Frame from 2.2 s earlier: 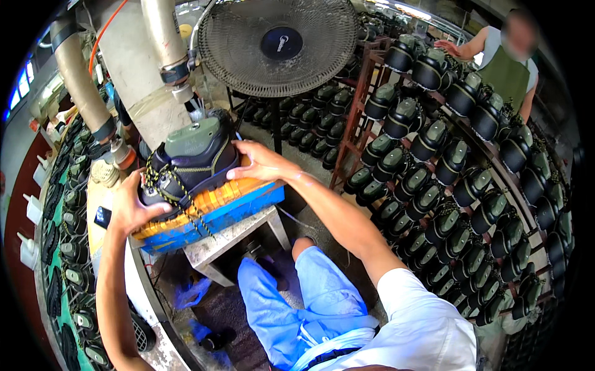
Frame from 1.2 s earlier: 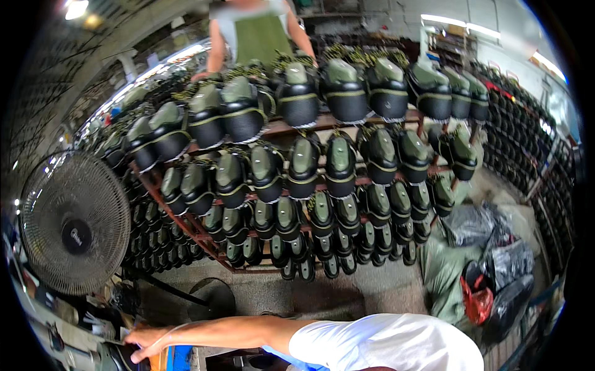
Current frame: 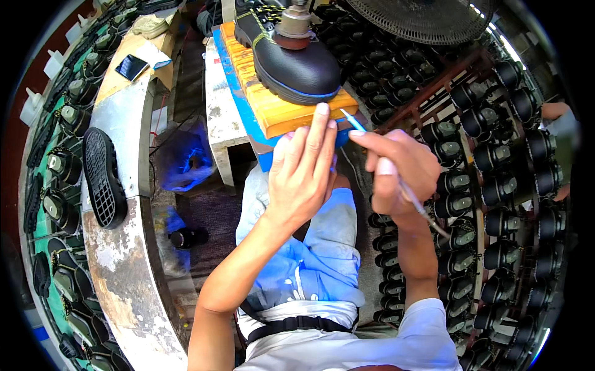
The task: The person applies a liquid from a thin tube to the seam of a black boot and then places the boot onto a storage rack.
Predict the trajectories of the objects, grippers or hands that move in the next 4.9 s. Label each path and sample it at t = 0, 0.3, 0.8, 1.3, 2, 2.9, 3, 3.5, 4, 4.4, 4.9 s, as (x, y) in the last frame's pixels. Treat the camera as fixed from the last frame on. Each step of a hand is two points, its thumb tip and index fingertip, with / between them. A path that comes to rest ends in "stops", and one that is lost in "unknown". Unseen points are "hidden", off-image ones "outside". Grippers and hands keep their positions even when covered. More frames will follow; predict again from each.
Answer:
black boot on green last: (288, 56) (279, 49) (256, 71) (277, 27) (269, 28) (271, 44) (261, 37) (269, 38) (279, 41) (278, 36) (268, 39)
thin blue-tipped applicator with tube: (356, 124) (314, 102) (276, 109) (250, 73) (284, 58) (273, 91) (261, 90) (252, 66) (285, 51) (334, 60) (379, 73)
orange and blue rotating platform: (274, 107) (287, 107) (260, 121) (293, 81) (263, 87) (262, 89) (253, 89) (263, 89) (271, 84) (265, 86) (255, 88)
black rubber sole: (271, 85) (269, 81) (258, 105) (285, 55) (267, 57) (274, 56) (275, 56) (278, 56) (272, 53) (276, 57) (260, 66)
left hand: (325, 157)/(326, 125) (329, 158)/(332, 129) (240, 149)/(250, 123) (222, 56)/(257, 24) (250, 57)/(256, 21) (249, 150)/(248, 139) (223, 149)/(227, 141) (170, 106)/(176, 97) (165, 87)/(173, 75) (162, 74)/(174, 66) (169, 56)/(176, 51)
right hand: (378, 156)/(361, 133) (334, 131)/(320, 111) (311, 134)/(286, 115) (265, 89)/(255, 77) (298, 79)/(288, 62) (278, 123)/(282, 104) (268, 124)/(270, 105) (269, 88)/(259, 73) (298, 73)/(287, 57) (350, 83)/(339, 68) (395, 91)/(386, 78)

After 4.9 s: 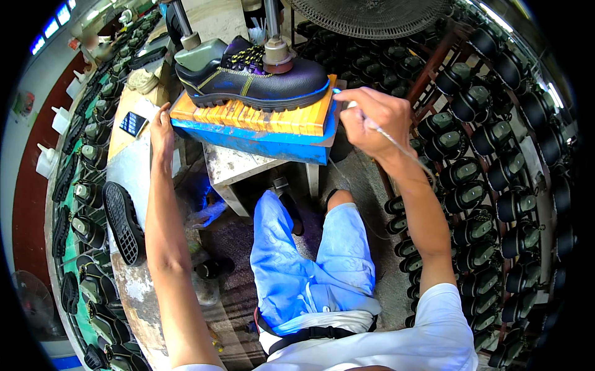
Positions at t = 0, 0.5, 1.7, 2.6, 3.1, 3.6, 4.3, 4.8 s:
black boot on green last: (251, 76) (230, 76) (295, 158) (518, 331) (518, 329) (518, 329) (518, 329) hidden
black boot on green last: hidden hidden hidden hidden (479, 323) (474, 333) (429, 296) (183, 110)
thin blue-tipped applicator with tube: (338, 93) hidden (448, 136) (514, 352) (475, 336) (474, 332) (470, 322) (325, 58)
black rubber sole: (251, 102) (245, 111) (255, 91) (255, 91) (255, 91) (255, 91) (255, 91) (263, 82)
left hand: (166, 110)/(172, 103) (217, 187)/(211, 173) (264, 187)/(268, 121) (488, 318)/(493, 318) (446, 271)/(450, 272) (439, 295)/(444, 297) (379, 276)/(429, 247) (171, 176)/(126, 142)
right hand: (358, 105)/(346, 95) (285, 126)/(281, 112) (405, 175)/(410, 122) (514, 332)/(520, 340) (475, 314)/(483, 323) (468, 340)/(477, 343) (442, 336)/(459, 321) (278, 97)/(298, 61)

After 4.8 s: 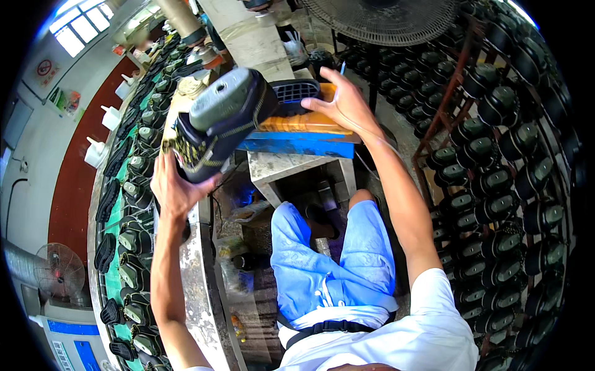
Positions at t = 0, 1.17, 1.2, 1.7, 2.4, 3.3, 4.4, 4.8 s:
black boot on green last: (221, 121) (261, 90) (259, 91) (259, 92) (259, 93) (253, 96) (290, 112) (247, 134)
thin blue-tipped applicator with tube: (342, 70) hidden hidden hidden hidden (360, 77) (309, 144) (249, 157)
orange and blue rotating platform: (297, 128) (297, 128) (297, 128) (297, 128) (297, 128) (297, 128) (310, 149) (277, 156)
black rubber sole: (288, 96) (269, 115) (266, 116) (267, 117) (266, 116) (263, 119) (280, 137) (249, 153)
left hand: (212, 176)/(172, 147) (222, 126)/(216, 84) (219, 126)/(215, 86) (219, 123)/(213, 91) (216, 118)/(211, 92) (217, 135)/(207, 100) (342, 185)/(339, 162) (240, 187)/(237, 180)
right hand: (302, 108)/(319, 74) (312, 104)/(313, 80) (311, 104)/(312, 80) (311, 104)/(312, 81) (310, 89)/(312, 79) (360, 82)/(360, 70) (331, 159)/(314, 149) (274, 165)/(257, 160)

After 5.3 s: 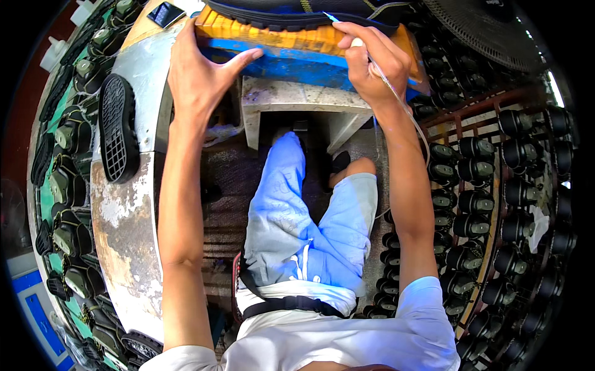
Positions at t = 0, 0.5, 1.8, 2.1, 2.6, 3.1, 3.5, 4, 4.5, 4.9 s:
black boot on green last: (302, 7) (357, 13) (349, 23) (340, 5) outside outside outside (399, 155) (393, 349) (433, 354)
thin blue-tipped applicator with tube: (333, 19) (382, 52) (410, 50) (431, 64) hidden hidden hidden (505, 206) (448, 333) (419, 366)
orange and blue rotating platform: (307, 51) (324, 71) (334, 59) (327, 59) (409, 58) (466, 154) stops
black rubber sole: (297, 22) (333, 31) (344, 28) (330, 32) (327, 27) (323, 19) (318, 12) (389, 30) stops
left hand: (254, 53)/(198, 21) (267, 36)/(251, 7) (196, 28)/(211, 19) (207, 6)/(219, 1) (311, 13)/outside outside outside (365, 156)/(381, 107) (397, 314)/(421, 307) (422, 324)/(446, 320)
right hand: (352, 41)/(340, 27) (403, 85)/(389, 64) (418, 79)/(413, 60) (449, 90)/(442, 75) (345, 67)/(346, 48) (316, 29)/(352, 9) (339, 40)/(360, 15) (484, 225)/(487, 186) (388, 353)/(391, 352) (423, 349)/(426, 362)

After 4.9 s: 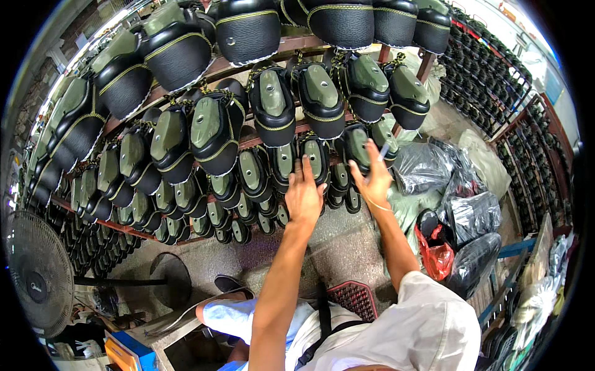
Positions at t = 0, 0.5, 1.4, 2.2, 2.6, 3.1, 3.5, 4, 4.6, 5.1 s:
black boot on green last: (284, 165) (284, 165) (277, 178) (312, 238) (249, 321) outside outside outside outside outside
left hand: (323, 185)/(304, 156) (300, 173)/(276, 158) (256, 191)/(228, 176) (269, 221)/(244, 189) (211, 333)/(185, 301) unknown
right hand: (357, 162)/(375, 143) (327, 212)/(323, 203) (295, 171)/(279, 176) (337, 234)/(321, 239) (259, 295)/(250, 291) outside/(106, 362) outside/(108, 362) outside/(104, 359) (124, 370)/(109, 362) (124, 368)/(109, 358)

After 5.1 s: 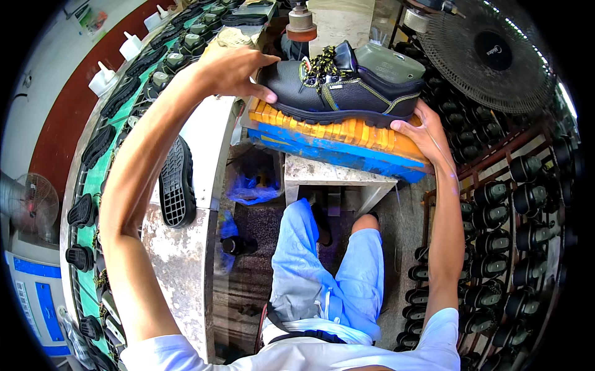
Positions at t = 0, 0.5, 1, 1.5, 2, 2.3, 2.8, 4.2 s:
black boot on green last: (339, 85) (355, 86) (359, 78) (343, 85) (342, 82) (341, 85) (335, 120) (321, 135)
thin blue-tipped applicator with tube: hidden (419, 94) (418, 96) (417, 99) (418, 97) (408, 139) (393, 186) (321, 163)
orange and blue rotating platform: (337, 142) (337, 142) (337, 142) (337, 142) (337, 142) (337, 142) (334, 152) (324, 160)
black rubber sole: (335, 117) (353, 118) (355, 113) (341, 113) (340, 112) (340, 113) (341, 155) (316, 154)
left hand: (271, 104)/(276, 60) (317, 113)/(300, 61) (308, 107)/(295, 55) (277, 93)/(281, 53) (271, 104)/(279, 52) (267, 106)/(280, 58) (316, 161)/(290, 127) (279, 182)/(283, 174)
right hand: (391, 124)/(397, 99) (390, 124)/(396, 96) (385, 127)/(391, 105) (401, 107)/(397, 97) (398, 110)/(396, 98) (405, 106)/(403, 92) (411, 189)/(404, 180) (347, 182)/(332, 172)

